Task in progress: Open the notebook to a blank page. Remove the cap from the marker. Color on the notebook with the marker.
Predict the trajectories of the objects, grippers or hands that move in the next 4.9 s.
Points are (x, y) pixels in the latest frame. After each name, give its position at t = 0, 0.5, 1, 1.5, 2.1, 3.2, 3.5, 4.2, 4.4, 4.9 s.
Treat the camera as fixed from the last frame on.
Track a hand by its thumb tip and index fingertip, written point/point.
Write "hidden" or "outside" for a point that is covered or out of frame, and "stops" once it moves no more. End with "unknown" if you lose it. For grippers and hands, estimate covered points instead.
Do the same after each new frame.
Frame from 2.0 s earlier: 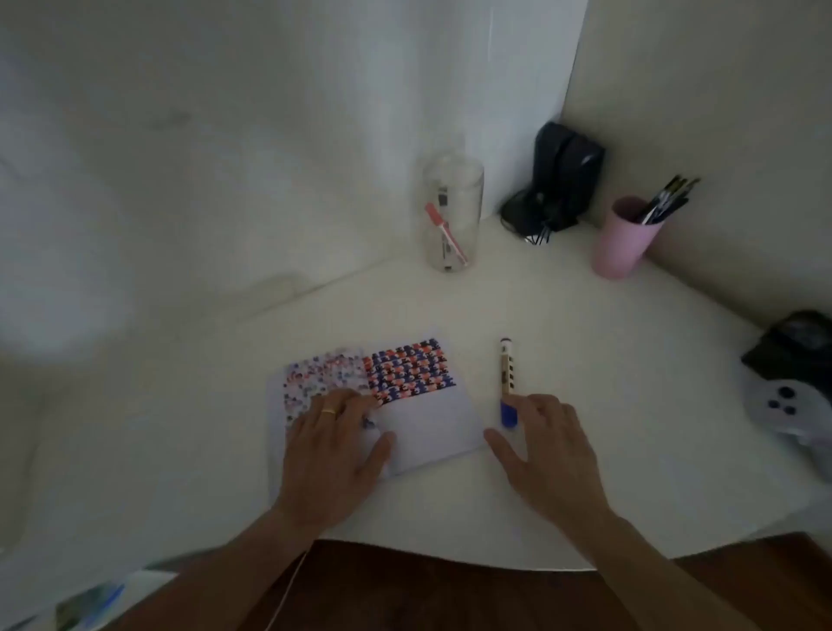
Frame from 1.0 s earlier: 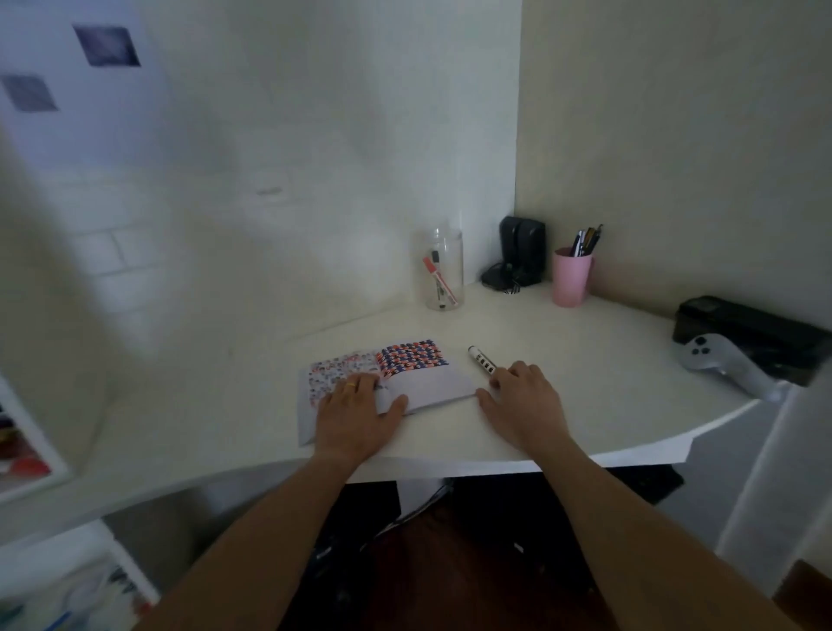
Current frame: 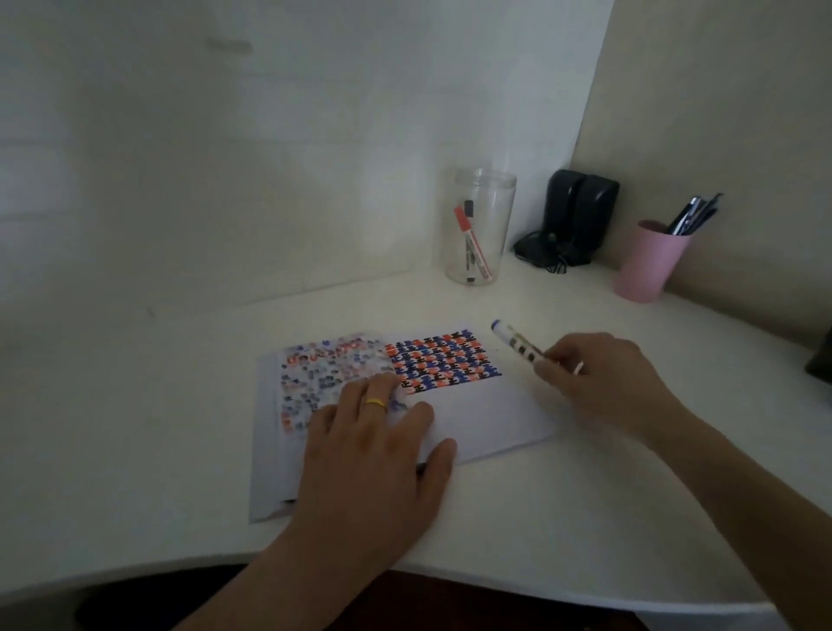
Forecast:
white marker with blue end: (526, 347) (454, 305) (459, 297) (468, 299) (544, 263) (479, 337) (467, 349) stops
blue marker cap: (506, 377) (435, 345) (428, 341) (409, 319) (363, 306) (387, 354) stops
left hand: (445, 443)/(422, 427) (413, 360)/(402, 378) (401, 309)/(398, 304) (420, 321)/(413, 324) (360, 290)/(347, 329) (395, 362)/(404, 349) (393, 369)/(406, 355) stops
right hand: (537, 360)/(542, 365) (437, 318)/(435, 324) (436, 315)/(436, 319) (433, 295)/(427, 323) (511, 254)/(497, 266) (435, 356)/(437, 356) (424, 366)/(427, 361) (427, 369)/(427, 367) stops

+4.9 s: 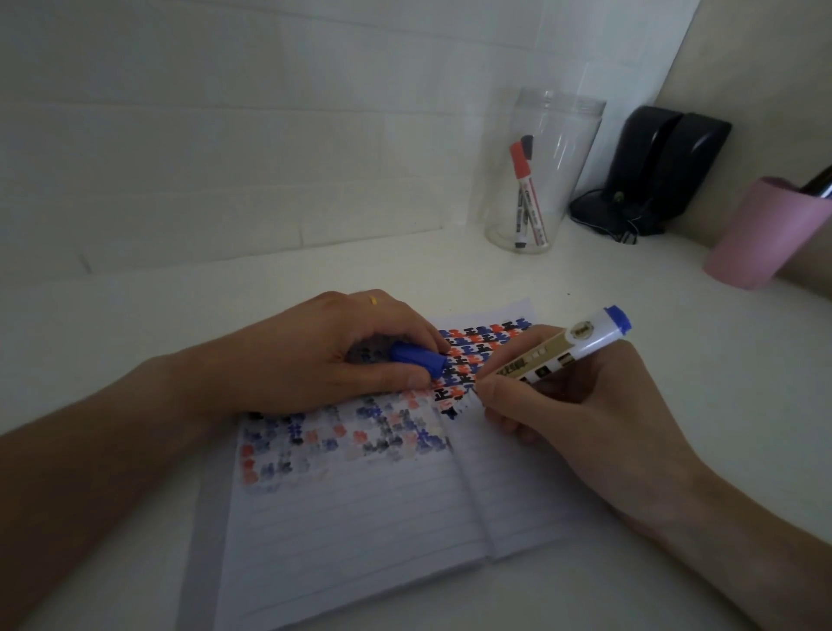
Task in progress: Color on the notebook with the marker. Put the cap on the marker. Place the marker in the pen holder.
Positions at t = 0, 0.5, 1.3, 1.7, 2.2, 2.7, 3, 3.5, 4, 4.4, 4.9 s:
white marker with blue end: (546, 358) (544, 360) (575, 302) (571, 302) (545, 306) (514, 321) (503, 315) (502, 312) (509, 326) (553, 308) (527, 338)
blue marker cap: (417, 359) (418, 359) (419, 359) (418, 331) (413, 322) (418, 316) (414, 300) (414, 308) (417, 300) (520, 229) (540, 261)
left hand: (428, 376)/(445, 354) (427, 376)/(444, 352) (429, 372)/(448, 351) (430, 345)/(436, 329) (428, 332)/(425, 316) (430, 327)/(439, 300) (426, 324)/(416, 278) (428, 304)/(427, 301) (441, 301)/(430, 303) (403, 261)/(406, 250) (408, 280)/(409, 269)
right hand: (481, 387)/(483, 383) (483, 391)/(484, 389) (555, 293)/(539, 282) (558, 297)/(538, 290) (560, 306)/(528, 297) (525, 334)/(514, 314) (545, 325)/(510, 305) (545, 315)/(518, 314) (508, 343)/(517, 327) (559, 308)/(565, 323) (531, 322)/(534, 239)

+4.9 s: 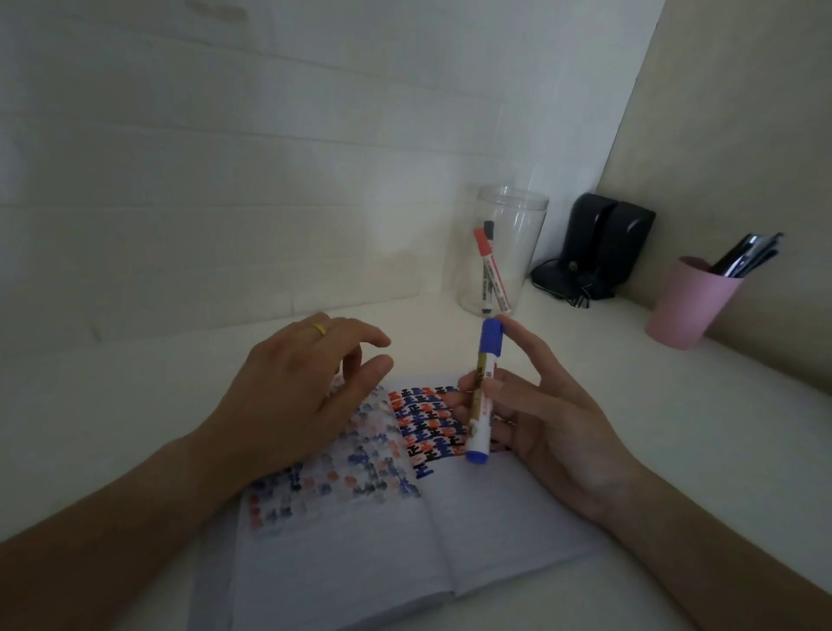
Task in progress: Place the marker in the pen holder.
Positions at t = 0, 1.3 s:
white marker with blue end: (484, 401) (515, 242)
left hand: (384, 356)/(386, 344) (404, 392)/(415, 376)
right hand: (486, 388)/(487, 319) (541, 189)/(537, 185)

